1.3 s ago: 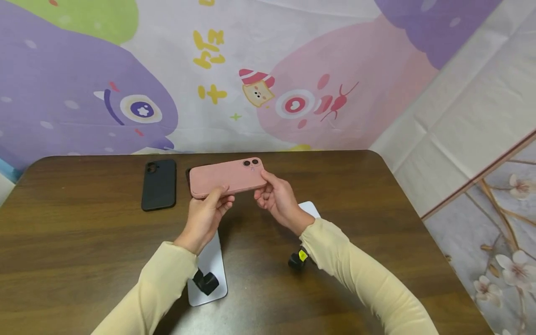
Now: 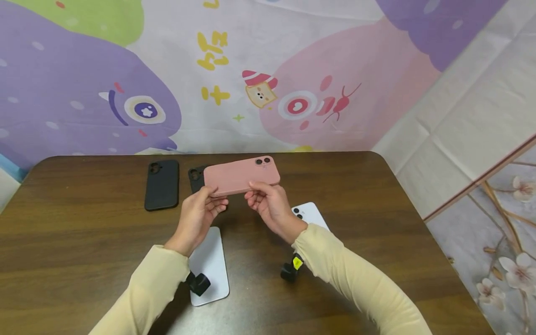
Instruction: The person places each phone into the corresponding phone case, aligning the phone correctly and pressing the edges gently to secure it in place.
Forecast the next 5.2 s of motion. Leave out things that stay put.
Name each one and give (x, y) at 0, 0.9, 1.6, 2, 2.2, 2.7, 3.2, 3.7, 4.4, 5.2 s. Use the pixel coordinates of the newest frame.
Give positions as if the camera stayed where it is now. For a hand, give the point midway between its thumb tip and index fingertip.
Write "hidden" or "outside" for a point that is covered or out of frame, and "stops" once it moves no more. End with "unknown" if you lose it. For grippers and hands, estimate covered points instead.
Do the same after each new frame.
phone in pink case: (241, 175) (247, 176) (250, 174) (249, 176) (249, 176) (249, 177) (248, 179) (242, 189) (239, 182) (243, 184)
left hand: (220, 188) (225, 189) (229, 191) (232, 192) (233, 194) (233, 197) (235, 199) (229, 196) (228, 194) (233, 198)
right hand: (249, 184) (241, 187) (246, 186) (241, 188) (241, 189) (242, 189) (249, 190) (252, 194) (247, 186) (252, 183)

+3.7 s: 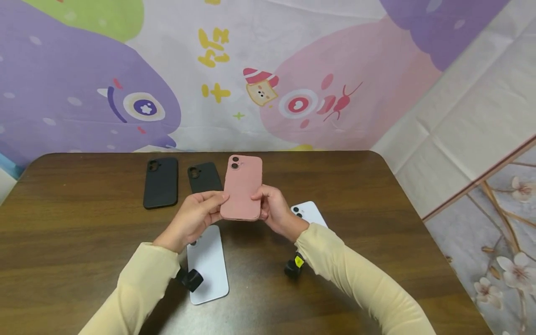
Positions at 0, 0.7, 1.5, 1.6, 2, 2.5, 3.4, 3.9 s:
phone in pink case: (242, 188) (239, 181) (243, 183) (244, 182) (265, 176) (292, 169) (304, 172) (302, 173)
left hand: (229, 195) (228, 193) (233, 197) (229, 194) (184, 177) (157, 176) (157, 184) (158, 187)
right hand: (252, 193) (247, 184) (252, 182) (253, 182) (273, 175) (298, 168) (308, 171) (307, 171)

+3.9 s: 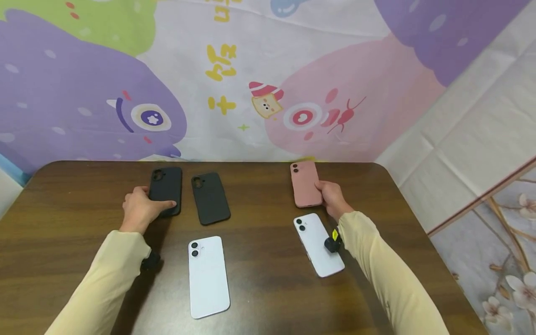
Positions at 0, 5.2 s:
right hand: (310, 182) (307, 222)

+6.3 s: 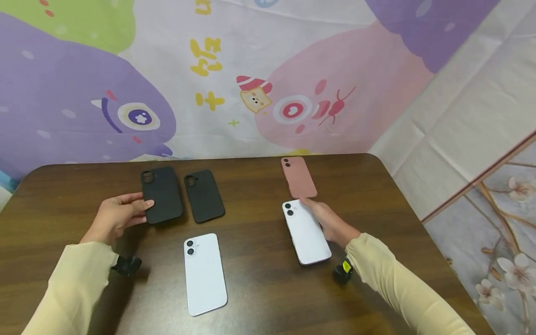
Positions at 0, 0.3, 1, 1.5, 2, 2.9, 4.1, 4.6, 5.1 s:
black phone case: (162, 195) (167, 196) (186, 199) (195, 201) (213, 204) (243, 205) (260, 210) stops
white phone: (306, 231) (302, 227) (293, 218) (289, 217) (284, 214) (276, 211) (279, 214) stops
left hand: (154, 196) (158, 197) (175, 200) (183, 201) (200, 203) (228, 205) (245, 211) (248, 212) (250, 211)
right hand: (294, 202) (293, 196) (287, 188) (286, 186) (281, 184) (271, 182) (264, 182) stops

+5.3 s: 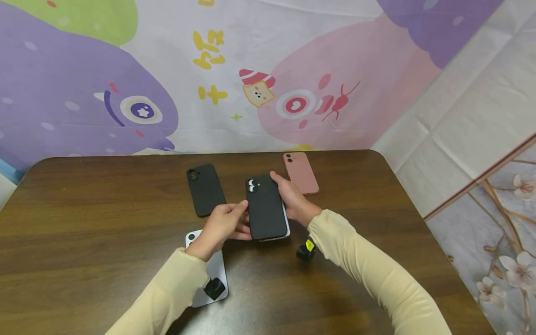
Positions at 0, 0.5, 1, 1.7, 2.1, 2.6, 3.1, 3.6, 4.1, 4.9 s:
black phone case: (265, 207) (265, 207) (266, 208) (267, 210) (269, 217) (269, 226) (268, 228) (263, 224) (248, 204) (234, 188)
white phone: (282, 213) (268, 210) (267, 209) (267, 210) (269, 217) (269, 226) (268, 228) (263, 224) (248, 204) (234, 188)
left hand: (250, 206) (251, 212) (251, 213) (248, 205) (243, 198) (244, 206) (245, 208) (240, 206) (222, 195) (206, 189)
right hand: (264, 178) (262, 179) (258, 182) (256, 187) (252, 196) (247, 205) (246, 207) (252, 204) (263, 206) (263, 209)

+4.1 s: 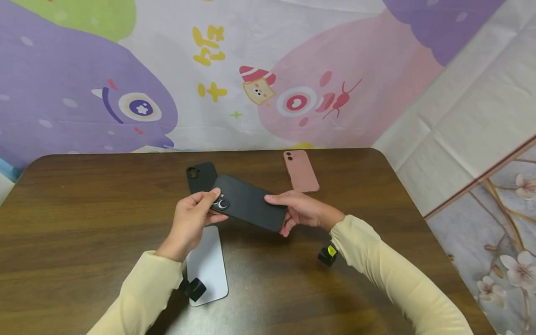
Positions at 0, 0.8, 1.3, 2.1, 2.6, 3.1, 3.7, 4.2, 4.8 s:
black phone case: (248, 203) (234, 187) (234, 185) (235, 183) (235, 185) (235, 180) (226, 186) (225, 194) (242, 209)
white phone: (248, 203) (234, 187) (234, 185) (235, 183) (235, 185) (235, 180) (226, 186) (225, 194) (242, 209)
left hand: (222, 193) (206, 187) (206, 188) (208, 190) (208, 190) (232, 196) (223, 197) (220, 198) (234, 209)
right hand: (263, 205) (263, 208) (266, 202) (268, 191) (265, 191) (265, 189) (252, 204) (258, 194) (255, 193)

